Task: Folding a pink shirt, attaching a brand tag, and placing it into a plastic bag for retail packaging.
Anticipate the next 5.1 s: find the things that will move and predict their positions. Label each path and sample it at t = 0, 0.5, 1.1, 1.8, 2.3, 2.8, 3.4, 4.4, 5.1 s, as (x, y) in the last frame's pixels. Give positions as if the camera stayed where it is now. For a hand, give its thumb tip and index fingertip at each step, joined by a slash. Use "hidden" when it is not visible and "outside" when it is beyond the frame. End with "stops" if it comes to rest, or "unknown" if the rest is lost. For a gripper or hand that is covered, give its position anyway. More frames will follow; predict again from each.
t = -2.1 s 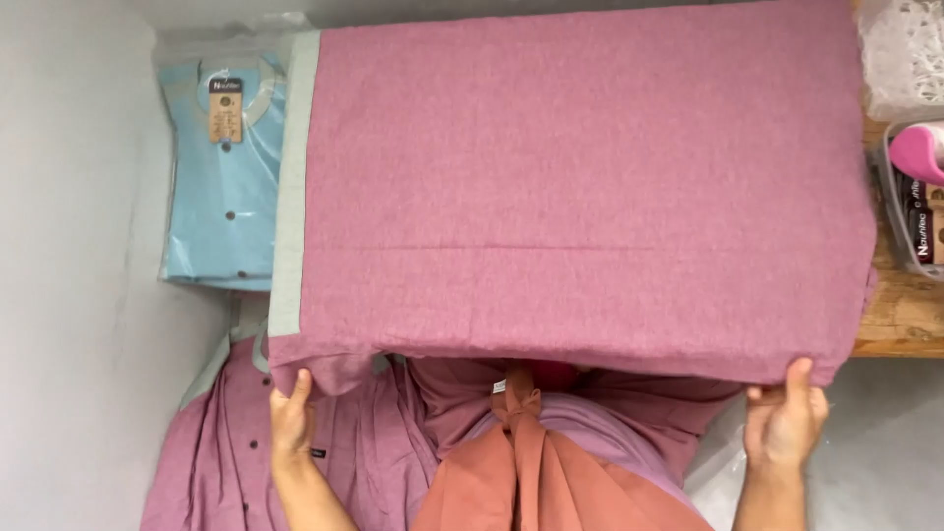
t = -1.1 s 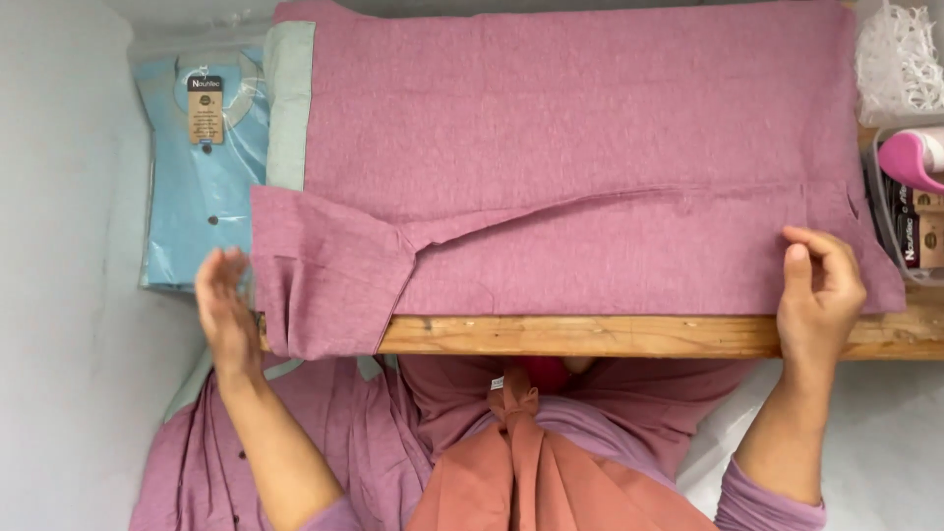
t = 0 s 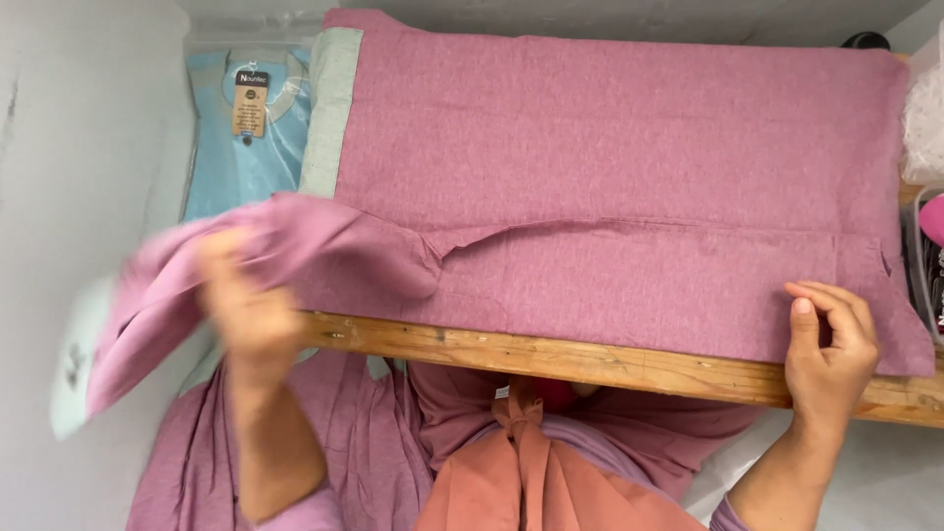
left hand: (286, 265)/(285, 235) (269, 280)/(261, 262) (268, 330)/(241, 315) (288, 256)/(273, 222) (316, 241)/(303, 202) (310, 247)/(288, 207) (309, 249)/(303, 230) (279, 275)/(290, 275) (389, 248)/(363, 206)
right hand: (797, 300)/(794, 290) (875, 350)/(900, 371) (907, 398)/(935, 438) (782, 264)/(795, 232) (452, 156)/(393, 149) unknown

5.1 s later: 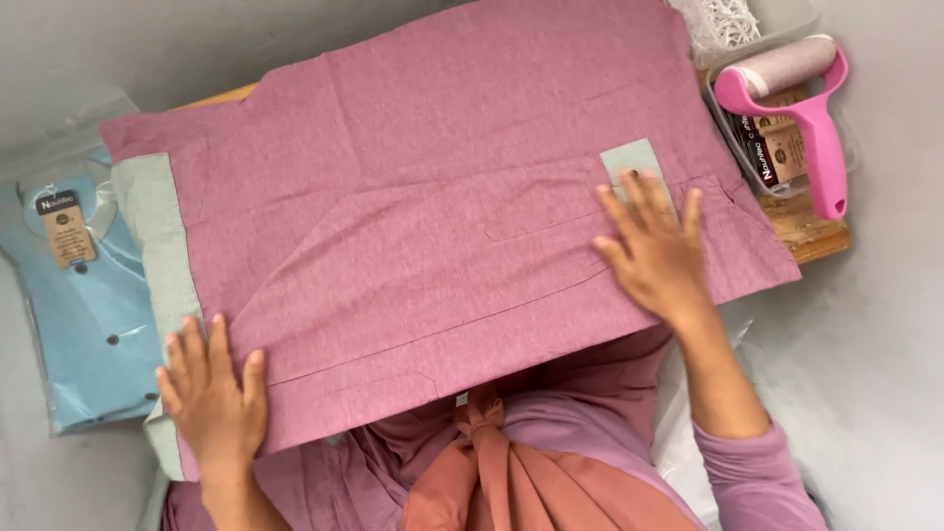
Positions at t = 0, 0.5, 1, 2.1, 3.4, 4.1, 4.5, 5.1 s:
pink shirt with gray collar: (450, 233) (450, 212) (448, 216) (436, 214) (450, 278) (435, 268) (397, 252) (398, 251)
left hand: (263, 348)/(221, 315) (244, 354)/(197, 324) (249, 374)/(195, 345) (79, 173)/(77, 171) (80, 299)/(86, 324) outside outside/(10, 343) outside/(6, 343)
right hand: (587, 234)/(598, 181) (622, 225)/(643, 171) (620, 235)/(642, 175) outside (689, 241)/(657, 230) (442, 124)/(431, 82) (63, 312)/(75, 324) (78, 292)/(103, 290)

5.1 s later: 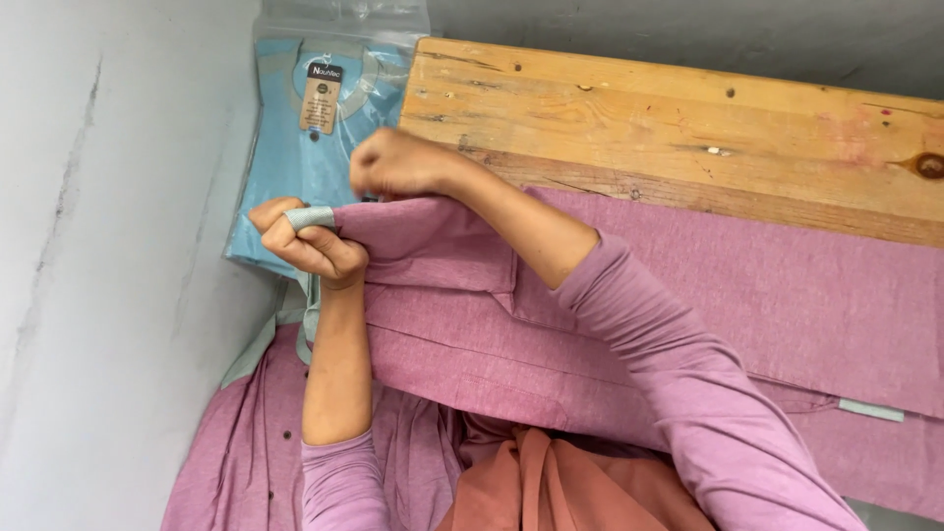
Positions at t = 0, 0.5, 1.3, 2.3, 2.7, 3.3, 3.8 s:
pink shirt with gray collar: (656, 317) (667, 316) (652, 336) (675, 349) (676, 355) (671, 361) (679, 358)
left hand: (306, 230)/(309, 214) (290, 227)/(297, 212) (278, 205)/(285, 197) (322, 172)/(302, 147) (415, 270)/(425, 261) (388, 316)/(401, 294) (386, 266)/(399, 251)
right hand: (352, 187)/(367, 194) (366, 215)/(344, 219) (690, 126)/(692, 112) (826, 413)/(793, 361) (910, 469)/(881, 424) (936, 525)/(936, 503) (941, 439)/(918, 420)

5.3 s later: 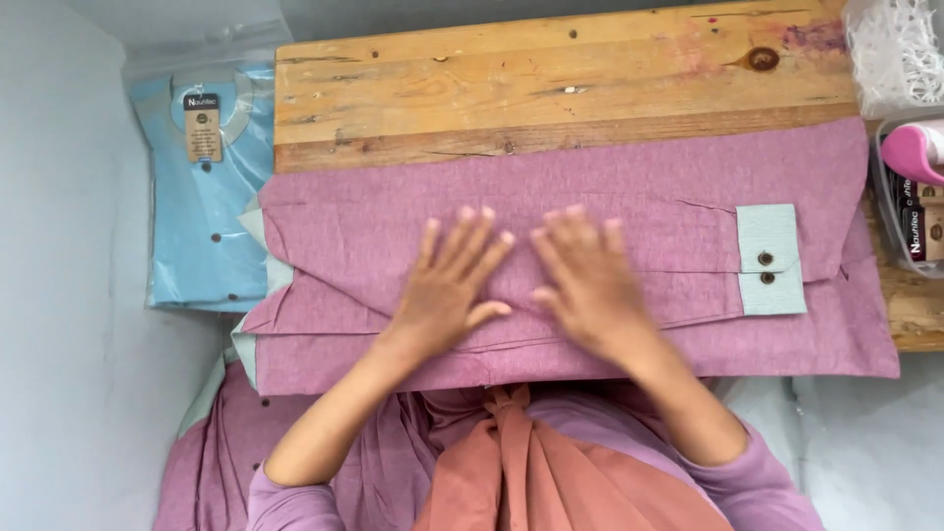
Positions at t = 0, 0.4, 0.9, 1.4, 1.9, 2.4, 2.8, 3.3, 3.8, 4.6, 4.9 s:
pink shirt with gray collar: (568, 265) (577, 264) (584, 268) (570, 251) (570, 241) (538, 248) (531, 250) (541, 260) (540, 252) (539, 234) (547, 220)
left hand: (506, 303)/(501, 233) (365, 245)/(337, 196) (481, 241)/(473, 173) (708, 300)/(721, 275) (738, 318)/(766, 297) (736, 314)/(765, 297) (739, 314)/(768, 309) (874, 221)/(813, 227) (782, 224)/(772, 226) (427, 233)/(425, 229) (437, 211)/(436, 207)
right hand: (543, 282)/(545, 232) (684, 267)/(707, 217) (897, 354)/(939, 337) (769, 371)/(788, 385) (779, 266)/(774, 217) (779, 250)/(803, 239) (751, 276)/(784, 261) (808, 267)/(818, 249) (611, 366)/(572, 354) (593, 263)/(602, 211) (599, 275)/(603, 237)

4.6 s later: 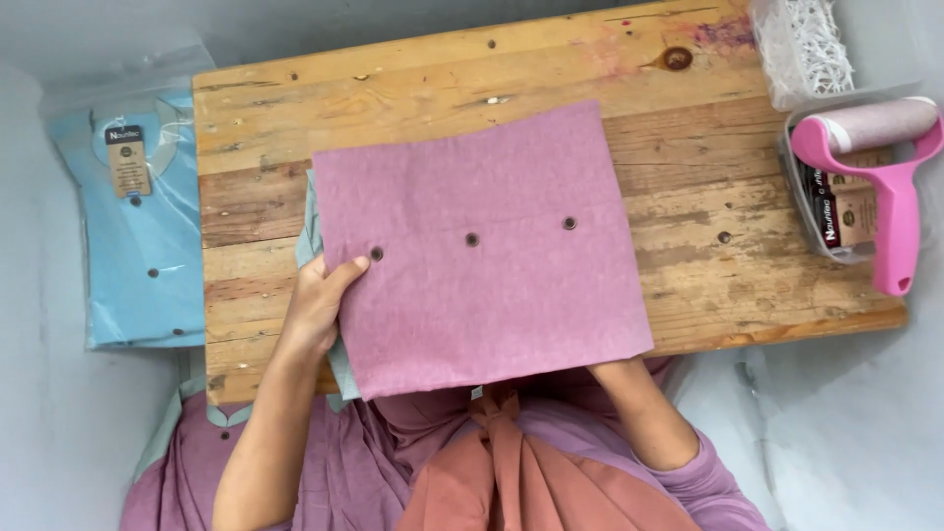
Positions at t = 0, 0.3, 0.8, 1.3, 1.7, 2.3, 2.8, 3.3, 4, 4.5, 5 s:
pink shirt with gray collar: (475, 251) (486, 235) (529, 209) (504, 212) (505, 213) (506, 219) (509, 212) (514, 217) (516, 221) (515, 219) (494, 254)
left hand: (363, 260)/(363, 255) (371, 237)/(372, 232) (402, 202)/(400, 209) (375, 202)/(375, 208) (373, 207)/(340, 157) (417, 215)/(401, 170) (510, 197)/(497, 137) (387, 199)/(373, 159) (370, 212)/(362, 189) (315, 84)/(308, 80) (407, 116)/(406, 108)
right hand: (528, 275)/(533, 223) (544, 284)/(545, 245) (555, 303)/(551, 269) (567, 307)/(563, 277) (545, 342)/(538, 302) (595, 374)/(553, 343) (502, 211)/(507, 149) (619, 165)/(638, 119) (637, 207)/(660, 176) (700, 301)/(692, 269) (509, 339)/(490, 329)

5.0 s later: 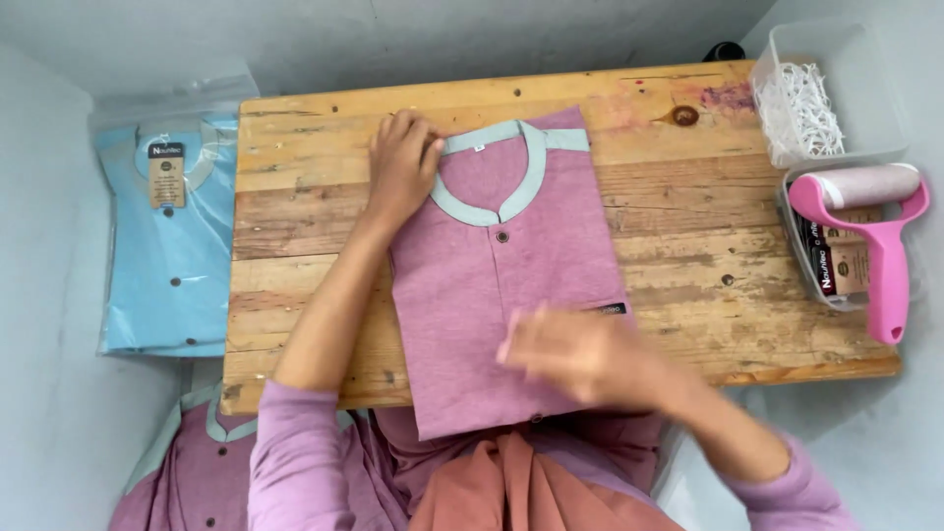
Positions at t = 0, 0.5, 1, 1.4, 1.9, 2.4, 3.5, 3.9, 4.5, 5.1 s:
clear plastic tub of white tag strings: (823, 97) (823, 97) (823, 97) (823, 97) (823, 97) (823, 97) (823, 97) (823, 97) (789, 94) (770, 84)
left hand: (440, 146)/(439, 139) (401, 186)/(386, 183) (381, 209)/(391, 169) (397, 212)/(398, 161) (385, 179)/(387, 144) (509, 228)/(504, 182) (474, 192)/(459, 148) (477, 197)/(464, 154) (475, 193)/(459, 148) (473, 193)/(457, 148)
right hand: (529, 358)/(510, 347) (571, 149)/(571, 146) (608, 170)/(579, 153) (594, 152)/(584, 143) (587, 149)/(603, 158) (501, 221)/(514, 160) (605, 314)/(596, 305) (758, 178)/(775, 160) (753, 149)/(769, 138) (751, 106)/(730, 81)

